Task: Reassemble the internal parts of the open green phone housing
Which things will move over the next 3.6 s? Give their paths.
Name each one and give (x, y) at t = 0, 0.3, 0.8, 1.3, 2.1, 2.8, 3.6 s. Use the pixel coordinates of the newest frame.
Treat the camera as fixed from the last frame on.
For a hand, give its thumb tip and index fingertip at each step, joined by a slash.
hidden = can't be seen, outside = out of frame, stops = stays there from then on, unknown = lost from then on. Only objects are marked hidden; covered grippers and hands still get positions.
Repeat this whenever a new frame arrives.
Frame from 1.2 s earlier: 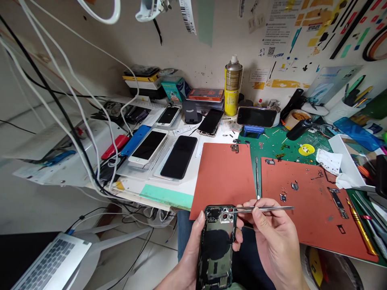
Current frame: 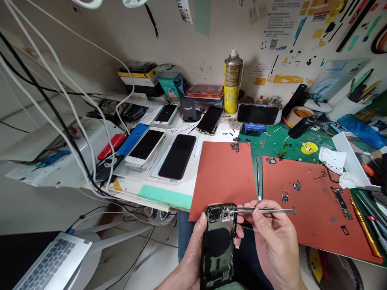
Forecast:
metal tweezers: (262, 210) (266, 213) (255, 251) (238, 251) (238, 251) (234, 245) (258, 192)
small metal camera bracket: (226, 213) (226, 213) (228, 209) (228, 209) (229, 209) (229, 208) (243, 171)
left hand: (206, 212)/(239, 221) (205, 209)/(238, 221) (207, 206)/(238, 223) (209, 207)/(241, 221) (210, 208)/(244, 220) (209, 208)/(240, 218) (200, 200)/(235, 218)
right hand: (256, 210)/(255, 211) (257, 213)/(258, 211) (242, 240)/(246, 237) (235, 253)/(229, 252) (234, 254)/(228, 254) (237, 249)/(225, 242) (255, 184)/(240, 183)

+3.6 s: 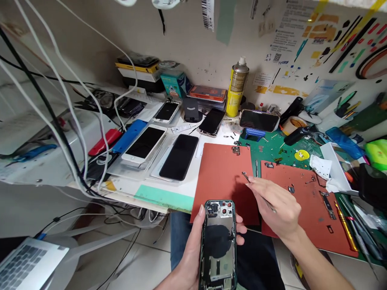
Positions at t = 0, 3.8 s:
small metal camera bracket: (245, 174) (238, 165)
right hand: (258, 187)/(245, 186) (358, 209)/(347, 214)

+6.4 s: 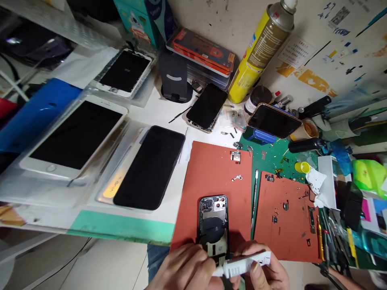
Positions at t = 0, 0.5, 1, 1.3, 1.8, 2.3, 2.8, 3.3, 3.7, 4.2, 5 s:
open green phone housing: (213, 229) (213, 229) (213, 229) (213, 229) (213, 229) (213, 229) (213, 229) (213, 229) (213, 229) (213, 229) (221, 234)
white glue tube: (257, 246) (260, 228) (248, 222) (241, 219) (241, 218) (240, 217) (240, 218) (240, 219) (241, 220) (255, 244) (265, 247)
small white glue cap: (220, 272) (212, 263) (214, 257) (214, 256) (214, 257) (214, 257) (215, 259) (216, 260) (215, 258) (196, 215) (178, 281)

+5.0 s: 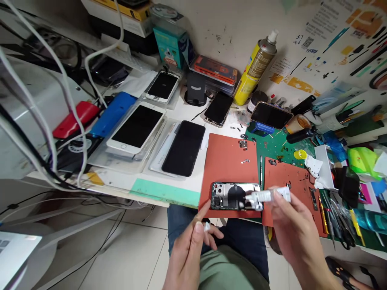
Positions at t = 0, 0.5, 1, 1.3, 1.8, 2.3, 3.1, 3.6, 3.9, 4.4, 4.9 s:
open green phone housing: (236, 197) (220, 174) (217, 170) stops
white glue tube: (269, 196) (216, 157) (236, 171) (245, 202) (235, 204) (233, 203) (239, 200) (236, 198) stops
small white glue cap: (206, 226) (232, 236) (195, 240) (201, 218) stops
left hand: (198, 221)/(210, 206) (223, 229)/(239, 248) (187, 241)/(203, 241) (194, 225)/(201, 229) (193, 222)/(202, 218) (193, 224)/(202, 219) (192, 223)/(201, 219) (193, 219)/(201, 218) stops
right hand: (275, 194)/(269, 192) (211, 155)/(215, 157) (234, 170)/(231, 170) (245, 206)/(245, 199) (232, 209)/(234, 198) (232, 207)/(231, 197) (235, 202)/(236, 196) (235, 202)/(234, 193) stops

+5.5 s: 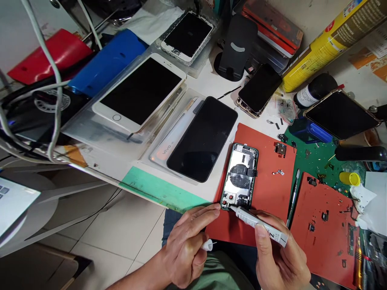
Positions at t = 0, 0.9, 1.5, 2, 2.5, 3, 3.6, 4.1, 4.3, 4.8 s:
white glue tube: (260, 226) (260, 226) (253, 233) (251, 234) (251, 235) (252, 235) (253, 236) (254, 237) (254, 238) (256, 241)
left hand: (199, 257)/(211, 243) (200, 255)/(212, 243) (203, 250)/(211, 243) (202, 248)/(211, 242) (200, 250)/(211, 241) (201, 250)/(211, 243) (203, 245)/(211, 243) stops
right hand: (255, 226)/(259, 220) (256, 225)/(259, 219) (249, 233)/(250, 226) (246, 236)/(248, 229) (246, 237)/(249, 229) (245, 237)/(249, 229) (245, 237)/(251, 231) (245, 239)/(251, 231) (244, 240)/(252, 231) (246, 242)/(254, 232)

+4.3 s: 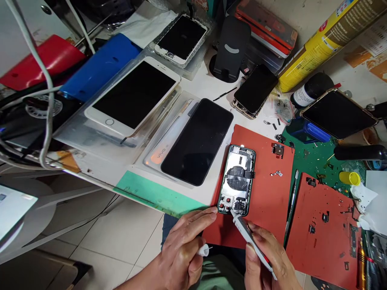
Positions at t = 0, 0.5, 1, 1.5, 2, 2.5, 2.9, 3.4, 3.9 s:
white glue tube: (253, 242) (255, 245) (254, 242) (254, 243) (260, 289) outside outside (261, 280) (267, 284)
small white glue cap: (204, 251) (203, 251) (204, 251) (203, 251) (203, 250) outside outside outside outside
left hand: (200, 251)/(208, 248) (200, 253)/(209, 247) (198, 252)/(207, 247) (200, 246)/(207, 248) (194, 259)/(206, 248) outside outside outside outside

